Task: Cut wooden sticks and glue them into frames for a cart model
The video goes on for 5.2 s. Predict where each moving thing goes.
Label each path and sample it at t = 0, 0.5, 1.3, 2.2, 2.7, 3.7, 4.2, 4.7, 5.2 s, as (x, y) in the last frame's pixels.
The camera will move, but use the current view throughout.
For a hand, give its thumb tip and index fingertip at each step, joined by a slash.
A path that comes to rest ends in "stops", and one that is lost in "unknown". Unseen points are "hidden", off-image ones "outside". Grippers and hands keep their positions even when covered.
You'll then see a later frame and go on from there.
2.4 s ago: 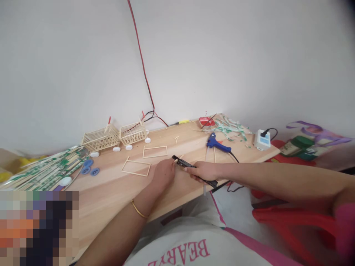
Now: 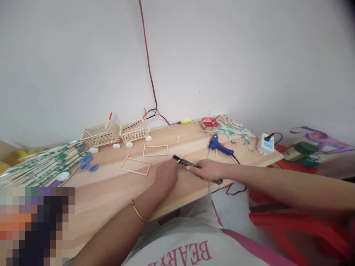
black cutting pliers: (186, 163) (187, 164) (191, 143) (188, 144) stops
bunch of short wooden sticks: (179, 160) (178, 161) (168, 157) (165, 153) (163, 155) (162, 167) (160, 170) stops
left hand: (175, 164)/(176, 165) (174, 165)/(176, 166) (171, 157)/(171, 163) (168, 156)/(168, 157) (166, 163)/(163, 171) (158, 174)/(157, 178) (142, 157)/(142, 160) (126, 159)/(125, 160) (124, 164)/(129, 162)
right hand: (186, 167)/(201, 177) (185, 166)/(199, 175) (188, 148)/(197, 140) (165, 151)/(166, 152) (165, 157)/(166, 159) (167, 165)/(172, 167) (171, 159)/(172, 161) (170, 167)/(174, 168) (173, 167)/(176, 169)

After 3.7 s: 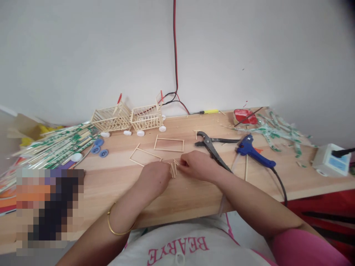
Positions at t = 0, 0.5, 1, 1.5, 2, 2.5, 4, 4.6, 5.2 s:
rectangular stick frame: (146, 158) (146, 158) (146, 159) (149, 161) (149, 166) (147, 168) stops
left hand: (168, 173)/(166, 177) (151, 152)/(151, 154) (135, 151)/(134, 150) (133, 156)/(138, 154) (135, 156)/(140, 153) (145, 174)/(150, 175) (146, 177)/(149, 178) (149, 177)/(152, 179) (151, 175)/(153, 178)
right hand: (180, 165)/(185, 167) (186, 158)/(186, 160) (183, 167)/(188, 169) (187, 169)/(190, 171) (184, 161)/(184, 163) (160, 169)/(158, 171) stops

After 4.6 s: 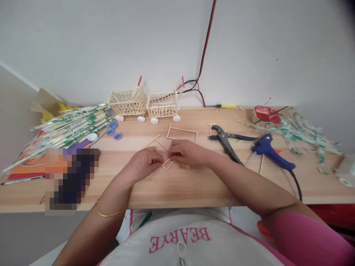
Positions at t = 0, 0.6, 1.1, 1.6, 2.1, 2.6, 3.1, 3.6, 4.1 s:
left hand: (161, 163)/(164, 165) (163, 161)/(165, 165) (161, 161)/(164, 164) (162, 161)/(160, 166) (169, 160)/(165, 165) (168, 161)/(167, 165) (172, 163)/(171, 159) (171, 161)/(172, 159) (184, 165)/(182, 168)
right hand: (173, 158)/(170, 160) (173, 158)/(170, 160) (173, 157)/(170, 160) (178, 151)/(173, 153) (189, 152)/(186, 154) (176, 156)/(173, 158) (194, 147)/(191, 150) (202, 154)/(196, 154) (200, 162)/(200, 160)

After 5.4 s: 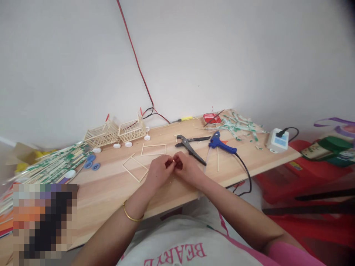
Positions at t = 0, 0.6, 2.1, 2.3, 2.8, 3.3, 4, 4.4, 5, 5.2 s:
bunch of short wooden sticks: (174, 163) (171, 164) (166, 164) (166, 164) (164, 160) (168, 166) (171, 166) (167, 154) (162, 162) (152, 169)
left hand: (173, 163)/(176, 163) (172, 167)/(175, 166) (169, 160)/(171, 163) (168, 160)/(171, 163) (166, 158)/(167, 160) (172, 164)/(172, 168) (171, 169)/(172, 173) (168, 159)/(171, 160) (162, 162)/(165, 168) (157, 177)/(159, 180)
right hand: (177, 167)/(173, 163) (175, 165)/(174, 164) (171, 169)/(168, 158) (170, 169)/(168, 160) (172, 168)/(165, 156) (172, 162)/(169, 163) (174, 168)/(176, 170) (174, 156)/(175, 160) (165, 159)/(167, 155) (159, 171)/(159, 171)

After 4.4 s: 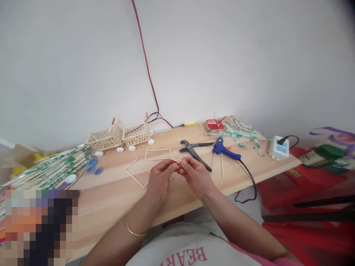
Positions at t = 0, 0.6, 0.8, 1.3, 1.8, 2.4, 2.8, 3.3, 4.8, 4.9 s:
bunch of short wooden sticks: (176, 160) (170, 168) (160, 175) stops
short wooden stick: hidden hidden (165, 179) (144, 178) (142, 180) (143, 178) (144, 178) (143, 178) (175, 169) (176, 172)
left hand: (177, 165)/(179, 166) (170, 168)/(173, 174) (165, 183)/(166, 186) (130, 171)/(132, 171) (137, 183)/(142, 184) (139, 182)/(141, 186) (138, 184)/(141, 187) (139, 182)/(141, 182) (181, 173)/(186, 177) (183, 175)/(187, 178)
right hand: (183, 162)/(183, 166) (173, 165)/(174, 161) (167, 177)/(167, 177) (151, 174)/(149, 177) (148, 175)/(147, 178) (149, 172)/(146, 175) (150, 173)/(147, 173) (149, 173)/(146, 175) (177, 170)/(176, 171) (179, 173)/(180, 174)

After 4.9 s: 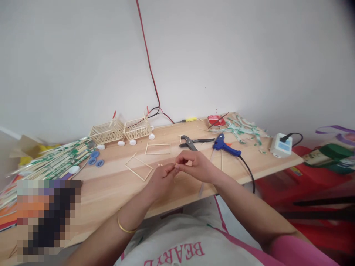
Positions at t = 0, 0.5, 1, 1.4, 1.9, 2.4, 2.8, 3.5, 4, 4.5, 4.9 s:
black cutting pliers: (194, 143) (194, 143) (194, 143) (194, 147) (196, 133) (176, 157) (179, 166) (189, 156) (184, 163) (194, 142) (185, 144)
short wooden stick: (175, 166) (180, 162) (171, 162) (165, 157) (164, 155) (165, 159) (169, 164) (170, 160) (167, 162) (147, 154) (135, 161)
left hand: (182, 169)/(186, 172) (183, 164)/(187, 168) (173, 160)/(177, 160) (168, 155)/(169, 156) (166, 155)/(169, 155) (167, 159)/(169, 159) (170, 168)/(173, 170) (171, 162)/(175, 165) (172, 163)/(177, 166) (151, 156)/(151, 157) (139, 161)/(136, 162)
right hand: (177, 166)/(179, 168) (181, 167)/(181, 162) (172, 172)/(168, 158) (194, 157)/(201, 149) (199, 142)/(197, 143) (184, 170)/(172, 164) (193, 190)/(171, 178) (199, 177)/(185, 153) (204, 178)/(184, 156) (196, 151)/(201, 138) (178, 147)/(181, 134)

